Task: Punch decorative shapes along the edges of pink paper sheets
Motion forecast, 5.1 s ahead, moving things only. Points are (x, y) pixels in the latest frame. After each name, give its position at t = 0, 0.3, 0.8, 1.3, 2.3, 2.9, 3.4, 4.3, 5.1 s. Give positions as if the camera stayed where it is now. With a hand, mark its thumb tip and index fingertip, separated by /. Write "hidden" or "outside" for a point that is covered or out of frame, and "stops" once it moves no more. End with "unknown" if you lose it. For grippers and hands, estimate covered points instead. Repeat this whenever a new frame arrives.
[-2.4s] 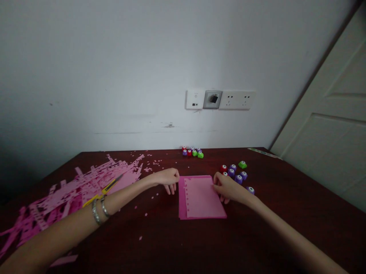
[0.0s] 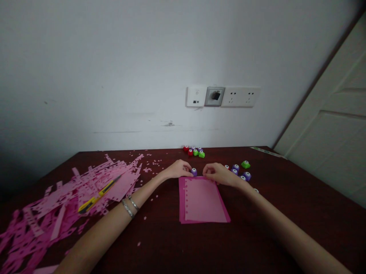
light pink paper sheet: (204, 200) (204, 200) (204, 200) (204, 201) (201, 198) (201, 196) stops
left hand: (194, 176)/(192, 172) (193, 179)/(191, 174) (188, 182)/(186, 180) (188, 182)/(187, 180) (186, 180)/(180, 182) (187, 179)/(181, 182) (187, 176)/(180, 179) (195, 169)/(187, 176) (190, 178)/(179, 177)
right hand: (206, 176)/(205, 177) (208, 178)/(205, 178) (208, 183)/(205, 181) (205, 179)/(204, 182) (202, 176)/(202, 179) (203, 175)/(202, 178) (202, 173)/(201, 175) (192, 168)/(201, 177) (193, 169)/(204, 176)

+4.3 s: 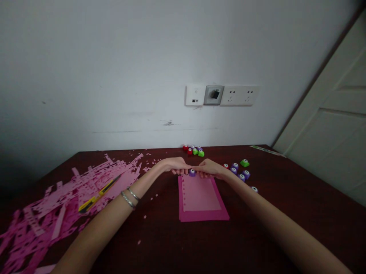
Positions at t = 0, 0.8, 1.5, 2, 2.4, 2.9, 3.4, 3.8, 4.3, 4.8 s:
purple craft punch: (192, 173) (192, 173) (192, 173) (192, 173) (192, 174) (192, 174) (192, 173) (193, 172) (199, 167) (226, 177)
left hand: (194, 168)/(187, 175) (189, 177)/(179, 176) (187, 185)/(177, 180) (193, 169)/(184, 173) (195, 174)/(188, 176) (191, 174)/(188, 176) (192, 170)/(186, 176) (208, 215)/(199, 190) (208, 225)/(200, 195) (209, 227)/(200, 196)
right hand: (191, 168)/(200, 176) (192, 168)/(203, 175) (201, 179)/(207, 178) (193, 169)/(203, 176) (193, 172)/(201, 176) (194, 173)/(201, 175) (195, 169)/(201, 174) (195, 176)/(192, 171) (198, 171)/(199, 168) (226, 179)/(228, 175)

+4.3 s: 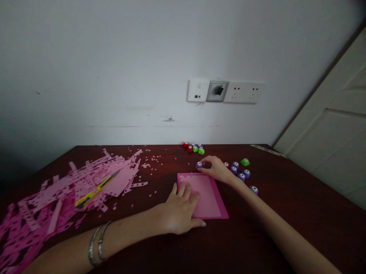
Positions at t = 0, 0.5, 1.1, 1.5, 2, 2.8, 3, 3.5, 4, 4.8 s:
purple craft punch: (199, 165) (226, 175) (237, 184) (238, 184) (238, 184) (238, 184) (238, 184) hidden hidden hidden
red craft punch: (190, 149) (190, 149) (190, 149) (190, 149) (190, 149) (190, 148) (189, 148) (190, 155) (192, 168) (195, 171)
left hand: (207, 223)/(199, 193) (208, 226)/(200, 194) (208, 225)/(199, 193) (198, 185)/(192, 173) (186, 152)/(187, 153) (190, 151)/(191, 152) (189, 150)/(190, 151) (189, 157)/(190, 156) (189, 172)/(189, 167) (184, 184)/(183, 180)
right hand: (198, 169)/(199, 165) (226, 178)/(228, 174) (237, 186)/(242, 182) (222, 171)/(222, 172) (196, 155)/(194, 155) (195, 152)/(193, 152) (194, 152)/(193, 148) (191, 158)/(190, 158) (195, 172)/(193, 170) (197, 173)/(195, 170)

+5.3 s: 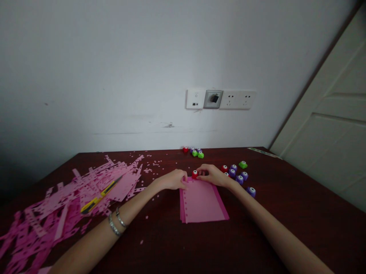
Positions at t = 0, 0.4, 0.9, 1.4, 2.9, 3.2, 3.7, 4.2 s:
left hand: (187, 189)/(187, 183) (186, 191)/(188, 185) (186, 192)/(183, 184) (184, 185)/(183, 185) (181, 178)/(182, 180) (181, 178)/(182, 179) (184, 174)/(183, 175) (193, 170)/(186, 177)
right hand: (198, 177)/(195, 174) (198, 178)/(194, 175) (204, 182)/(203, 180) (202, 181)/(202, 182) (202, 175)/(202, 177) (202, 175)/(202, 177) (201, 172)/(202, 175) (192, 171)/(202, 183)

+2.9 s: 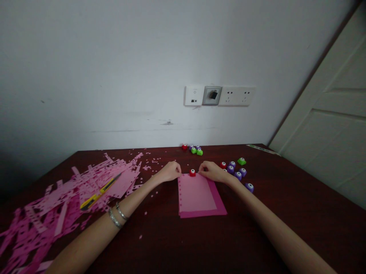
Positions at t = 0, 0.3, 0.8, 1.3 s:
left hand: (180, 175)/(181, 176) (180, 175)/(181, 176) (182, 171)/(181, 172) (191, 167)/(185, 174)
right hand: (201, 172)/(200, 174) (200, 171)/(200, 174) (199, 169)/(200, 172) (190, 168)/(201, 179)

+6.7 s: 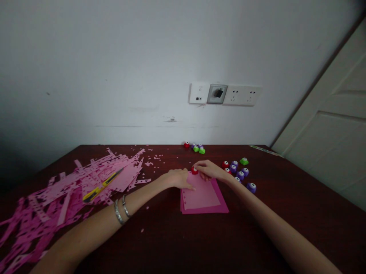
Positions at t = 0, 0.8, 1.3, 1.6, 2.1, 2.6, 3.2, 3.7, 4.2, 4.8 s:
left hand: (198, 191)/(188, 175) (196, 191)/(187, 176) (196, 192)/(185, 176) (197, 195)/(186, 179) (197, 195)/(187, 182) (194, 167)/(187, 174) (197, 173)/(191, 175) (197, 179)/(191, 179) (196, 178)/(193, 182) (203, 202)/(196, 186)
right hand: (195, 167)/(193, 171) (195, 174)/(193, 171) (197, 175)/(194, 171) (197, 176)/(194, 173) (201, 177)/(195, 173) (201, 167)/(205, 173) (197, 171)/(207, 181) (197, 173)/(207, 179) (196, 173)/(207, 180) (198, 172)/(199, 169)

